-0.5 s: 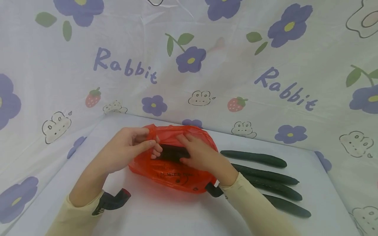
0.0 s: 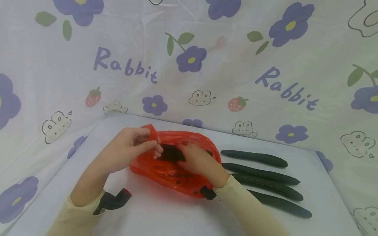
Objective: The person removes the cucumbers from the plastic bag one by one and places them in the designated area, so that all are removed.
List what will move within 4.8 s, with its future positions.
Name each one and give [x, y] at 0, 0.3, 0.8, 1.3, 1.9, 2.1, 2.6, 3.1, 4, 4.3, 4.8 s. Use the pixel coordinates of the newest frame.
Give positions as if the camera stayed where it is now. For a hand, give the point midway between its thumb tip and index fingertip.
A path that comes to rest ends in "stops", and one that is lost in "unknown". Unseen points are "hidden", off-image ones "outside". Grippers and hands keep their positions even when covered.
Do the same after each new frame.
thick green cucumber: [170, 156] [170, 156] [171, 158] [170, 157] [172, 155] [173, 154] [176, 153] [182, 154] [189, 158] [195, 160] [208, 163]
right hand: [179, 151] [183, 156] [182, 153] [185, 156] [189, 155] [190, 155] [192, 154] [197, 151] [213, 155] [218, 158] [232, 162]

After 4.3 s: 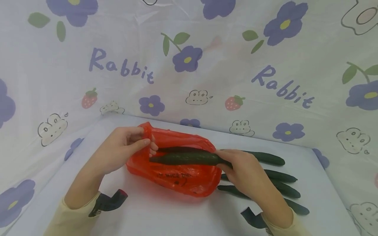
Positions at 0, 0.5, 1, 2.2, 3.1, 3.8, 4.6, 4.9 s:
thick green cucumber: [191, 159] [204, 162] [217, 172] [249, 186] [263, 197] [261, 210] [260, 213] [261, 215]
right hand: [215, 157] [229, 161] [239, 169] [267, 183] [279, 197] [277, 206] [275, 210] [275, 210]

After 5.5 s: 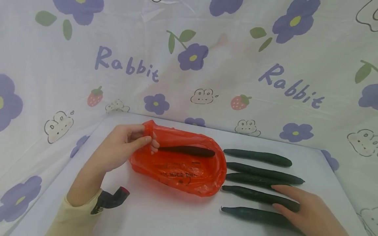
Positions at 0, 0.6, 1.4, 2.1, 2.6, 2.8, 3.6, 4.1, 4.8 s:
left hand: [161, 139] [161, 139] [162, 139] [163, 141] [163, 140] [163, 140] [165, 142] stops
right hand: [267, 191] [244, 171] [216, 160] [197, 156] [193, 150] [192, 149] [191, 149] [195, 148] [197, 146]

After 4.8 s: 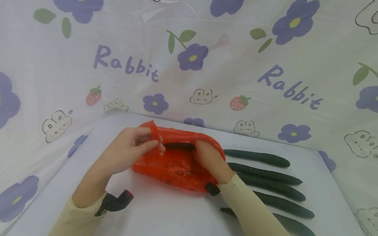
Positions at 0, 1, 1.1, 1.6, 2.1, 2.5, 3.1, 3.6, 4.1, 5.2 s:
slender green cucumber: [182, 146] [184, 149] [184, 149] [185, 152] [186, 155] [188, 151] [205, 144] [225, 136] [247, 128] [254, 133]
left hand: [166, 142] [166, 141] [167, 141] [166, 142] [166, 141] [164, 139] [163, 137] [162, 137] [161, 137] [154, 131]
right hand: [196, 146] [197, 149] [196, 149] [193, 151] [196, 152] [204, 149] [226, 144] [245, 137] [265, 132] [267, 134]

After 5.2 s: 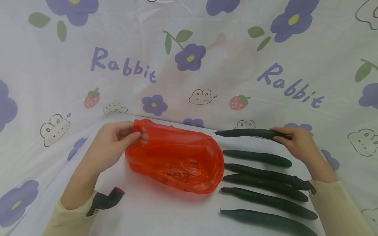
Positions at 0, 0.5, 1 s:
slender green cucumber: [254, 132] [254, 139] [252, 146]
right hand: [268, 133] [266, 137] [265, 144]

